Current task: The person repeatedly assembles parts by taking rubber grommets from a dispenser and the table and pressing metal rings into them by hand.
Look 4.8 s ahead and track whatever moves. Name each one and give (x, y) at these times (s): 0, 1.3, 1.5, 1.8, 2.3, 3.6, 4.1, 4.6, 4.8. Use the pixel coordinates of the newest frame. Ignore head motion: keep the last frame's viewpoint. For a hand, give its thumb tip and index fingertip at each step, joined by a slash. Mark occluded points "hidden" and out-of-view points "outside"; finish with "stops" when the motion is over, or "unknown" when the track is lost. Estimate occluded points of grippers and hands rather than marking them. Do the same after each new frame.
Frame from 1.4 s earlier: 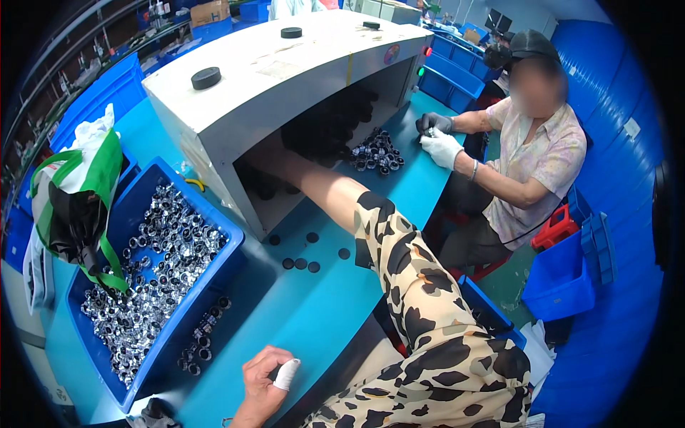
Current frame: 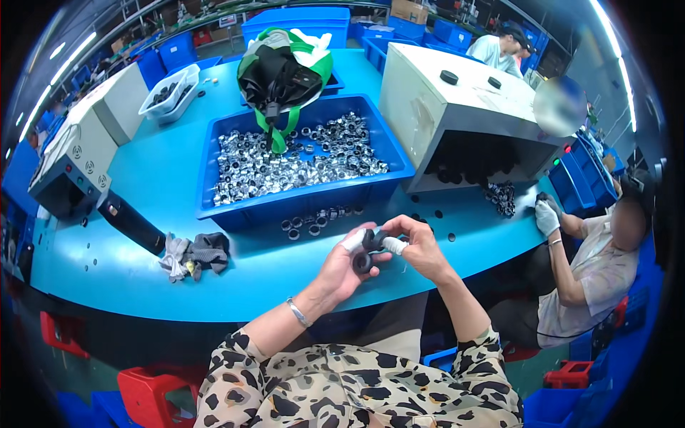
black rubber grommet: (376, 240) (346, 259) (352, 260) (351, 265) (356, 264) (345, 278) (360, 272) (346, 267) (344, 269)
black rubber grommet: (362, 262) (330, 293) (332, 290) (333, 286) (337, 278) hidden hidden hidden hidden
shiny metal ring: hidden (370, 247) (358, 263) (359, 265) (359, 270) (346, 279) (346, 273) stops
left hand: (360, 230)/(376, 233) (336, 261)/(349, 260) (347, 266)/(354, 262) (357, 269)/(358, 267) (365, 274)/(356, 260) (349, 287)/(344, 266) (350, 283)/(352, 264) (331, 280)/(336, 266) (330, 280)/(335, 270)
right hand: (383, 242)/(381, 230) (368, 259)/(369, 239) (362, 274)/(361, 253) (365, 277)/(359, 260) (368, 279)/(366, 254) (363, 274)/(352, 266) (365, 269)/(362, 266) (362, 263)/(356, 261) (362, 264)/(356, 264)

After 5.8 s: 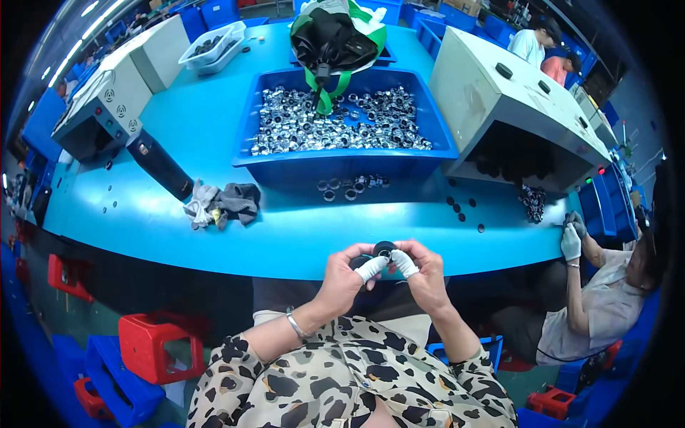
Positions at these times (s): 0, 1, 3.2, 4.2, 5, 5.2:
black rubber grommet: (384, 250) (371, 281) hidden hidden hidden hidden
black rubber grommet: hidden (351, 303) (355, 260) (369, 246) (376, 242) (379, 241)
shiny metal ring: (384, 254) (371, 280) hidden hidden hidden hidden
left hand: (384, 262)/(385, 250) (360, 277)/(377, 274) (354, 270)/(366, 247) (368, 256)/(371, 239) (379, 256)/(380, 234) (381, 256)/(382, 234)
right hand: (394, 257)/(389, 249) (371, 296)/(383, 270) (393, 194)/(396, 183) (380, 257)/(376, 238) (380, 261)/(386, 234) (383, 258)/(388, 233)

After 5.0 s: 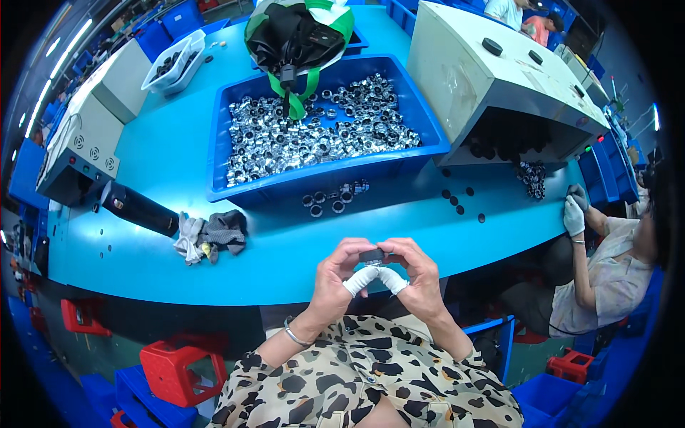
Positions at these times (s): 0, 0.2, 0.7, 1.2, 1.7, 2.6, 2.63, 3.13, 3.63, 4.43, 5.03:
black rubber grommet: (371, 256) (373, 255) (368, 258) (357, 241) (368, 248) (366, 247) (366, 248) (370, 246) (392, 265) (379, 287) (369, 303)
shiny metal ring: (374, 263) (374, 263) (368, 255) (361, 248) (363, 248) (367, 248) (367, 249) (370, 246) hidden hidden hidden
left hand: (376, 270)/(374, 247) (378, 271)/(376, 247) (377, 270)/(366, 251) (357, 247)/(353, 235) (370, 253)/(360, 247) (365, 256)/(367, 235) (365, 257)/(367, 236) (369, 256)/(369, 239) (381, 267)/(394, 272) (385, 284)/(381, 276) (377, 297)/(367, 298)
right hand: (378, 274)/(380, 246) (380, 271)/(382, 246) (368, 271)/(376, 251) (362, 261)/(364, 237) (372, 261)/(374, 240) (384, 246)/(376, 238) (385, 247)/(377, 238) (385, 253)/(375, 234) (394, 281)/(391, 257) (394, 293)/(395, 265) (382, 314)/(384, 295)

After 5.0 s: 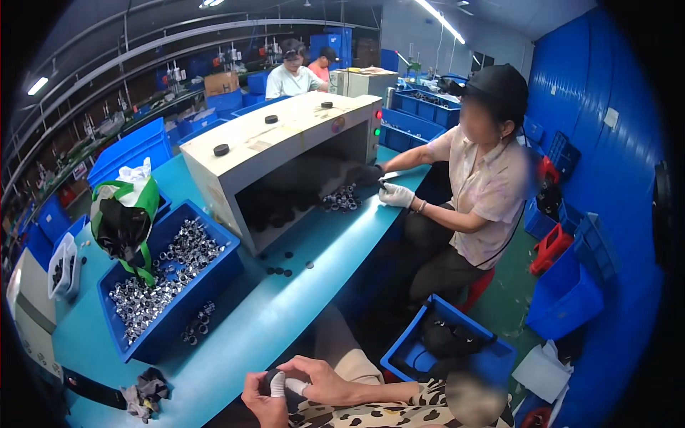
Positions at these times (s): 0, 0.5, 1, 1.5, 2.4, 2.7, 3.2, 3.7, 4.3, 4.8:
black rubber grommet: (274, 379) (286, 361) (289, 388) hidden hidden hidden hidden hidden hidden hidden
black rubber grommet: hidden hidden hidden (270, 401) (232, 333) (221, 351) (228, 357) (239, 342) (245, 346) (246, 345)
black rubber grommet: hidden hidden hidden hidden hidden (277, 278) hidden hidden (263, 330) (264, 332)
shiny metal ring: hidden hidden hidden hidden hidden hidden (224, 309) (232, 322) (243, 340) (242, 340)
left hand: (278, 371)/(271, 377) (271, 359)/(287, 365) (269, 393)/(284, 397) (277, 405)/(265, 383) (233, 339)/(229, 324) (220, 355)/(217, 339) (215, 352)/(224, 342) (232, 334)/(237, 322) (218, 342)/(239, 326) (244, 341)/(240, 324)
right hand: (291, 381)/(278, 367) (297, 360)/(290, 355) (296, 387)/(289, 378) (292, 304)/(284, 298) (277, 210)/(275, 206) (268, 271)/(263, 275) (231, 311)/(229, 305) (251, 339)/(242, 332) (251, 345)/(239, 333) (259, 349)/(240, 338)

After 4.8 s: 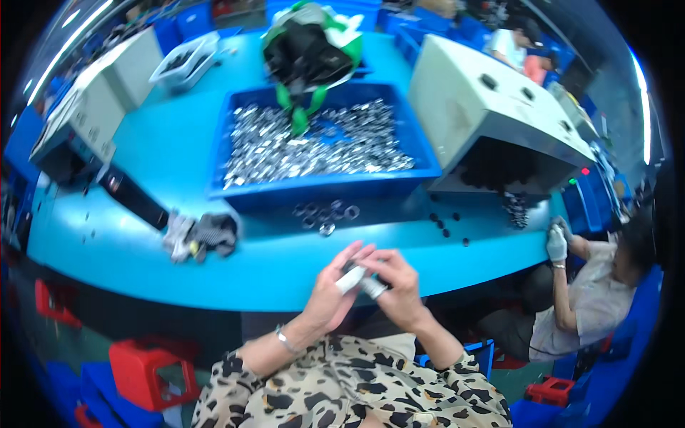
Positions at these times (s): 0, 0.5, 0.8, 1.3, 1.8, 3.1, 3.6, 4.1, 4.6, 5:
black rubber grommet: (354, 270) (345, 275) (357, 269) (362, 266) (376, 268) (342, 269) (342, 274) (337, 271) (336, 310) (331, 330)
black rubber grommet: (386, 274) (384, 276) (386, 278) (390, 281) (401, 280) hidden hidden hidden hidden hidden
shiny metal ring: (359, 265) (359, 266) (355, 275) (362, 273) hidden (342, 269) (342, 275) (336, 272) hidden hidden
left hand: (358, 267)/(360, 243) (343, 284)/(348, 262) (345, 273)/(351, 266) (361, 274)/(359, 263) (387, 277)/(374, 268) (335, 279)/(342, 257) (335, 283)/(340, 269) (330, 285)/(336, 264) (339, 318)/(338, 305) (330, 337)/(329, 331)
right hand: (363, 282)/(358, 262) (360, 279)/(360, 257) (362, 284)/(363, 267) (370, 278)/(369, 255) (378, 285)/(387, 261) (353, 279)/(347, 260) (362, 275)/(356, 266) (342, 285)/(345, 266) (344, 323)/(343, 307) (340, 343)/(341, 322)

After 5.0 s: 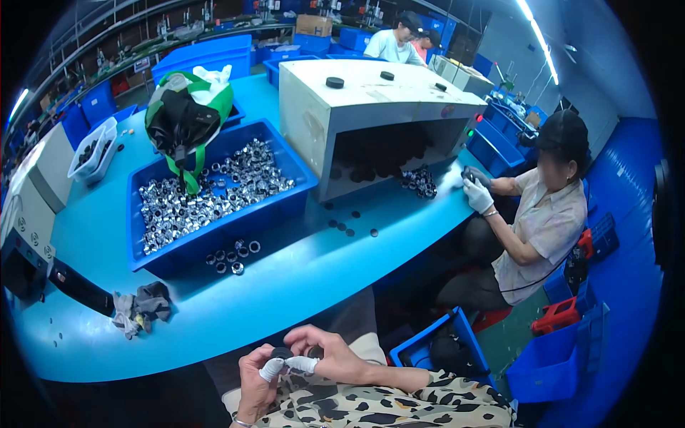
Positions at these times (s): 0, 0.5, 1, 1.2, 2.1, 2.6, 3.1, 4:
black rubber grommet: (281, 353) (291, 358) (290, 352) (292, 348) (306, 343) (299, 346) (290, 350) (296, 348)
left hand: (282, 360)/(281, 354) (291, 360)/(291, 352) (294, 360)/(293, 352) (293, 354)/(292, 348) (300, 351)/(300, 341) (300, 354)/(297, 340) (284, 358)/(291, 340) (300, 353)/(292, 351)
right hand: (293, 361)/(288, 343) (302, 362)/(293, 358) (302, 354)/(293, 351) (302, 346)/(296, 343) (304, 346)/(298, 341) (305, 346)/(305, 345) (306, 355)/(295, 339) (308, 354)/(296, 343)

